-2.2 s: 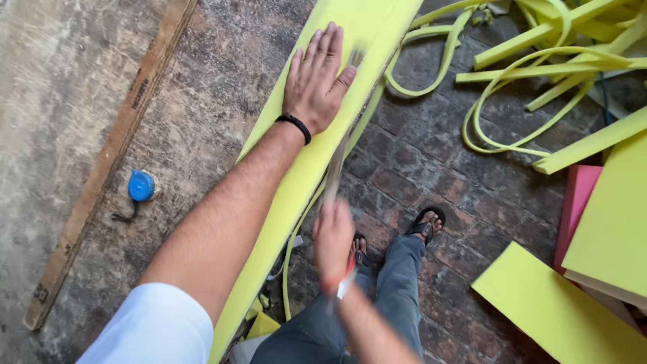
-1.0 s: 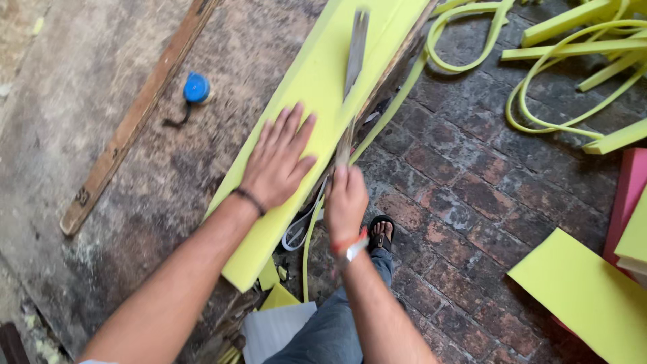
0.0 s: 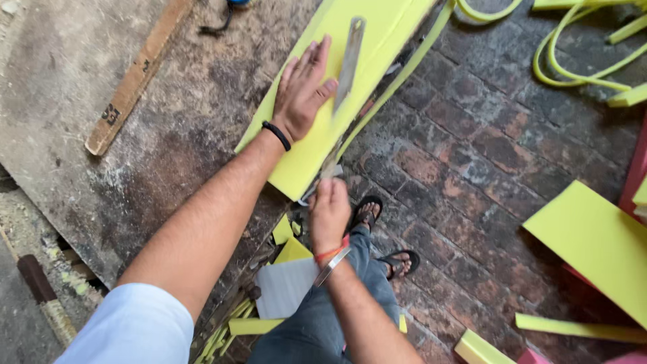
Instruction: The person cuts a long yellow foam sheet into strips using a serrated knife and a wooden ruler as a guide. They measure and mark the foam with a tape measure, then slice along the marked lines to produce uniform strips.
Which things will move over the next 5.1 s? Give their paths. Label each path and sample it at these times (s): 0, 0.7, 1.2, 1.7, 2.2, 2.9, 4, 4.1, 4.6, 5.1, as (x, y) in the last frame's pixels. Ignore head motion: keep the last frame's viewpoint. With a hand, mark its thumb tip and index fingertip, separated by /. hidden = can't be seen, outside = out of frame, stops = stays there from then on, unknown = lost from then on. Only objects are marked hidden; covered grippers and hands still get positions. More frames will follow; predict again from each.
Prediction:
long metal saw blade: (343, 99) (303, 182) (328, 240) (468, 211) (504, 199) outside outside outside outside outside
bevelled yellow foam strip: (339, 61) (339, 61) (339, 61) (339, 61) outside outside outside outside outside outside
thin yellow foam offcut: hidden hidden (402, 56) (441, 100) (423, 88) stops
left hand: (335, 80)/(324, 36) (362, 116)/(354, 39) (363, 125)/(358, 66) (433, 141)/(416, 94) (294, 132)/(247, 141) (543, 353)/(573, 345) outside outside outside outside
right hand: (320, 195)/(314, 209) (290, 245)/(285, 255) (360, 291)/(363, 294) (472, 275)/(462, 279) (492, 258)/(475, 260) outside outside outside outside outside

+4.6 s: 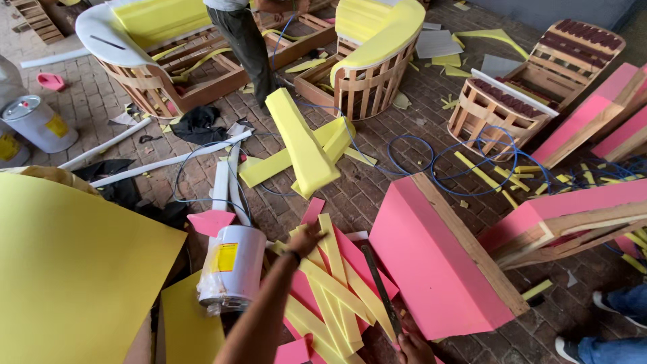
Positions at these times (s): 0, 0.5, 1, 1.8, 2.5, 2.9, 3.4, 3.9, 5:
long metal saw blade: (380, 288) (361, 276) (321, 296) outside (230, 363) (218, 353) (241, 336) outside hidden
bevelled yellow foam strip: (300, 140) (274, 161) (274, 161) (274, 161) (274, 161) (274, 161) (274, 161) hidden hidden
long wide yellow foam sheet: (192, 324) (192, 324) (192, 324) (192, 324) (192, 324) outside outside outside hidden
left hand: (328, 234)/(319, 225) (322, 328)/(317, 320) outside outside outside outside outside outside outside
right hand: (393, 327)/(387, 335) (384, 310)/(380, 319) (347, 322)/(349, 326) outside outside outside outside outside unknown

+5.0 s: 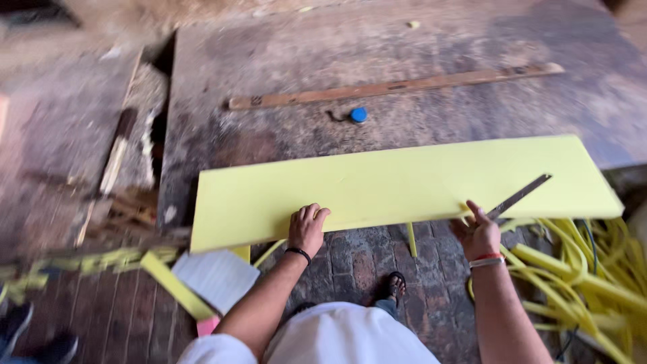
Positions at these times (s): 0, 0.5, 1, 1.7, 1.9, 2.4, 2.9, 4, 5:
long metal saw blade: (516, 198) (505, 171) (483, 73) (440, 149) (418, 150) (332, 141) (249, 116) (298, 188) (290, 183)
long wide yellow foam sheet: (399, 188) (407, 162) (413, 176) (321, 151) stops
blue tape measure: (358, 115) (358, 115) (358, 115) (358, 115) (360, 117) (330, 148) (247, 218) stops
left hand: (319, 221)/(328, 210) (315, 208)/(321, 191) (311, 161)/(318, 155) (355, 139)/(349, 122) (364, 139)/(362, 118) (333, 156)/(331, 167) (258, 225)/(258, 226) (258, 223)/(255, 227) (257, 219)/(253, 224)
right hand: (481, 207)/(466, 197) (468, 185)/(457, 180) (471, 127)/(460, 126) (436, 176)/(437, 176) (422, 179)/(423, 169) (340, 162)/(343, 169) (261, 144)/(264, 143) (327, 184)/(318, 181) (324, 176)/(312, 174)

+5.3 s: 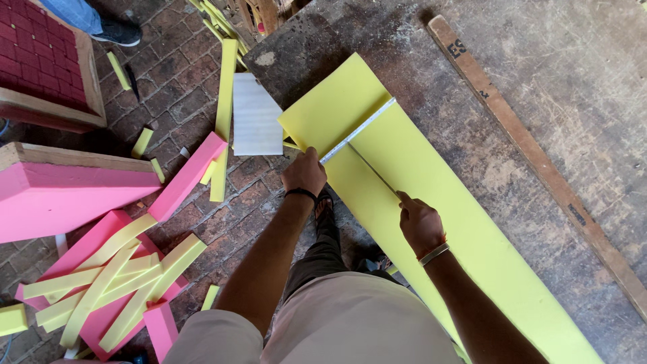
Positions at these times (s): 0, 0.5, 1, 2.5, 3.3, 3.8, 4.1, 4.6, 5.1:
long metal saw blade: (377, 174) (381, 178) (494, 216) (472, 331) (470, 312) (490, 312) (479, 292) (494, 252) (495, 241)
blue tape measure: (313, 164) (313, 165) (330, 194) outside outside outside outside (503, 339) (494, 331)
left hand: (319, 164)/(312, 159) (317, 163)/(313, 162) (336, 190)/(331, 188) outside unknown
right hand: (407, 209)/(401, 195) (412, 212)/(403, 200) (520, 276)/(473, 235) (449, 355)/(449, 355) (455, 355)/(448, 350) (481, 351)/(473, 355) (462, 326)/(460, 323) (484, 284)/(485, 281) (489, 276)/(499, 267)

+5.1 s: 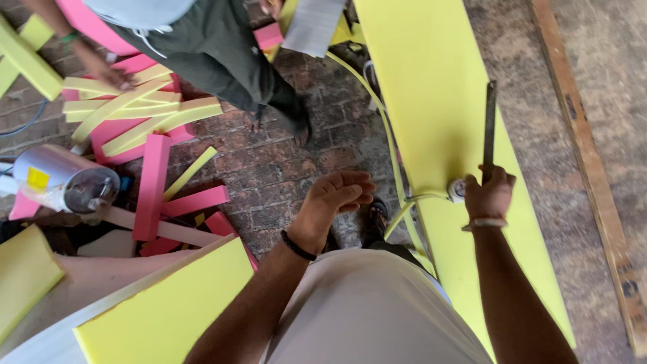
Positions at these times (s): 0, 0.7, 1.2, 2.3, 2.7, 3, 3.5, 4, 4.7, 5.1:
long metal saw blade: (489, 140) (284, 148) (202, 216) (299, 146) (461, 174) (527, 306) (501, 248) (498, 253) (494, 260) (475, 299)
blue tape measure: (458, 189) (458, 189) (458, 189) (458, 189) (458, 189) (463, 214) (480, 271) (457, 268) (423, 268) (422, 266)
left hand: (357, 188)/(367, 177) (253, 223)/(252, 214) outside (321, 189)/(325, 185) (383, 209)/(381, 203) (454, 231)/(459, 201) (465, 281)/(471, 257) (456, 262)/(434, 258) (417, 259)/(411, 254) (416, 257)/(407, 248)
right hand: (468, 177)/(482, 170) (295, 180)/(305, 183) (240, 235)/(248, 231) (320, 182)/(309, 169) (436, 200)/(439, 212) (487, 311)/(484, 311) (476, 271)/(468, 276) (495, 245)/(493, 244) (502, 295)/(499, 288) (488, 335)/(489, 319)

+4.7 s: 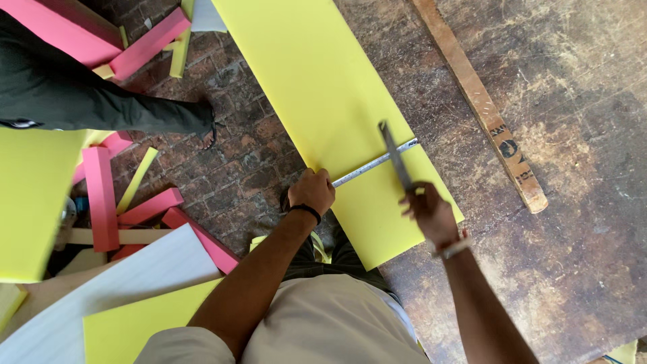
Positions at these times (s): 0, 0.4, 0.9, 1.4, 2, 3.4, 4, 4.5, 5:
long metal saw blade: (397, 164) (389, 206) (387, 205) (390, 209) (386, 169) (322, 88) (321, 90) (357, 111) (367, 134)
blue tape measure: (323, 186) (325, 186) (326, 185) (327, 185) (316, 146) (264, 53) (264, 53) (271, 50) (315, 67)
left hand: (330, 185)/(325, 182) (330, 183)/(322, 178) (333, 185)/(323, 177) (334, 184)/(326, 176) (329, 143)/(326, 144) (278, 63)/(272, 61) (279, 63)/(273, 61) (285, 59)/(284, 61) (328, 82)/(330, 87)
right hand: (411, 194)/(409, 189) (406, 236)/(403, 220) (405, 233)/(401, 219) (405, 236)/(399, 221) (399, 202)/(398, 185) (331, 108)/(329, 93) (335, 113)/(332, 101) (362, 129)/(366, 110) (331, 259)/(331, 260)

